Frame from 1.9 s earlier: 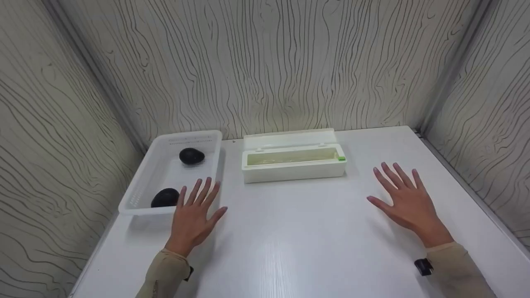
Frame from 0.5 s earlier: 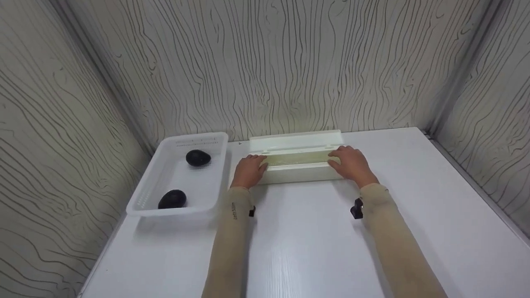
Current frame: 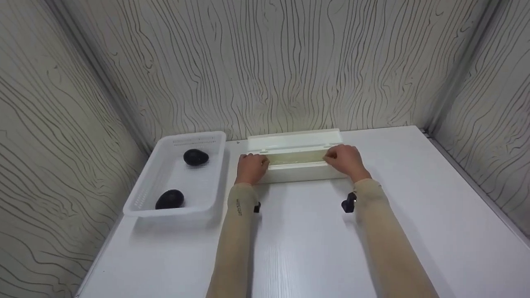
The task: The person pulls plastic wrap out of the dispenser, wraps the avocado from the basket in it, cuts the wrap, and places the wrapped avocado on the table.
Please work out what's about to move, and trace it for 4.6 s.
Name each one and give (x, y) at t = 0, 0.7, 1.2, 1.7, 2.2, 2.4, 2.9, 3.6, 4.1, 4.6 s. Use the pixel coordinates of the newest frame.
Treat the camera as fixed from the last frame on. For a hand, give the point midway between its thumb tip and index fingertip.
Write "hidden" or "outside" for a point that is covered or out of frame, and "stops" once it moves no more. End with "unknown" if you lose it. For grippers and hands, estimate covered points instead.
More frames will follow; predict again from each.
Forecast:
left hand: (275, 169) (275, 168) (278, 166) (293, 165) (290, 165) (291, 165) (289, 163) (285, 166) (282, 167) (280, 166)

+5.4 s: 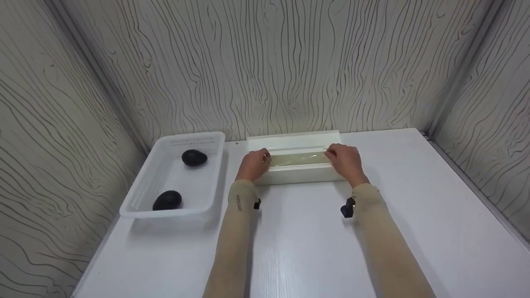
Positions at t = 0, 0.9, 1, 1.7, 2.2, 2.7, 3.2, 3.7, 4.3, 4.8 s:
left hand: (276, 166) (274, 168) (273, 166) (270, 167) (270, 167) (269, 165) (269, 163) (268, 159) (267, 155) (266, 150)
right hand: (332, 161) (333, 161) (333, 161) (332, 162) (335, 164) (339, 162) (340, 159) (341, 156) (341, 152) (343, 146)

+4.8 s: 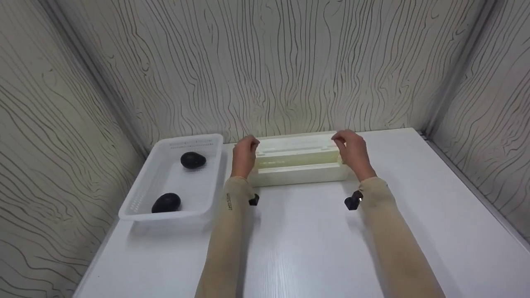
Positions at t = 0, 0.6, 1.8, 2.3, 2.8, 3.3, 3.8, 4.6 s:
clear plastic wrap: (296, 151) (296, 149) (297, 148) (297, 146) (297, 149) (298, 160) (300, 174) (300, 181)
left hand: (264, 151) (263, 146) (264, 143) (263, 141) (263, 149) (264, 166) (266, 193) (269, 207)
right hand: (340, 147) (342, 141) (343, 138) (345, 136) (347, 142) (346, 161) (349, 185) (349, 204)

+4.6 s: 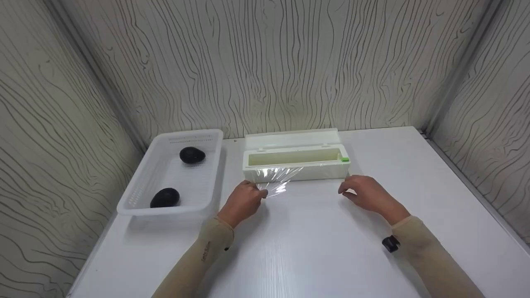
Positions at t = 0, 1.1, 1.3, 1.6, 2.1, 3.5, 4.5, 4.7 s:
clear plastic wrap: (300, 178) (300, 182) (300, 183) (300, 182) (302, 183) (298, 176) (297, 163) (296, 160)
left hand: (268, 203) (268, 205) (265, 208) (268, 207) (264, 212) (264, 179) (262, 163) (261, 158)
right hand: (348, 201) (347, 205) (347, 206) (350, 207) (352, 208) (343, 172) (346, 158) (346, 154)

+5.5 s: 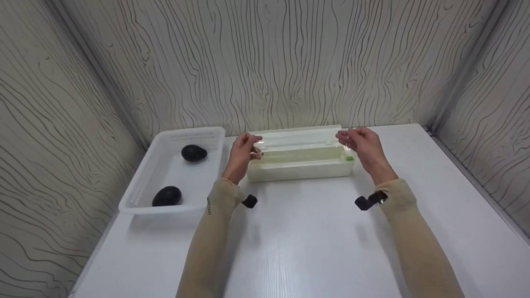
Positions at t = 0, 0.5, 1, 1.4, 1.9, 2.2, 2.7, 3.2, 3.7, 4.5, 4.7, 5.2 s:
clear plastic wrap: (300, 148) (299, 145) (300, 145) (301, 163) (308, 189) (308, 196) (307, 197) (308, 197) (306, 198) (302, 194) (301, 193) (302, 184)
left hand: (263, 145) (261, 142) (260, 143) (261, 168) (268, 209) (269, 220) (269, 225) (268, 226) (260, 200) (261, 181) (260, 179) (260, 170)
right hand: (353, 138) (353, 134) (357, 133) (361, 154) (367, 192) (365, 207) (363, 212) (364, 212) (360, 187) (345, 173) (344, 172) (347, 163)

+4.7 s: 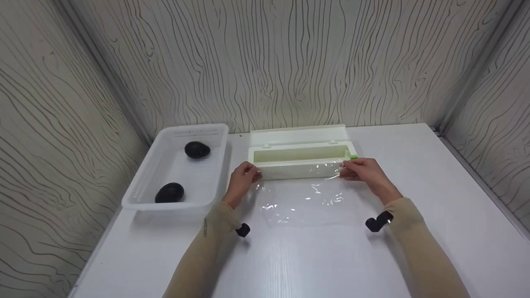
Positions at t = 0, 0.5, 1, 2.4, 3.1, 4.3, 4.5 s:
clear plastic wrap: (304, 192) (306, 183) (303, 172) (302, 156) (304, 170) (309, 219) (310, 219)
left hand: (263, 177) (263, 169) (262, 159) (258, 140) (255, 160) (260, 223) (260, 223)
right hand: (348, 172) (352, 163) (351, 156) (357, 133) (363, 155) (363, 225) (364, 224)

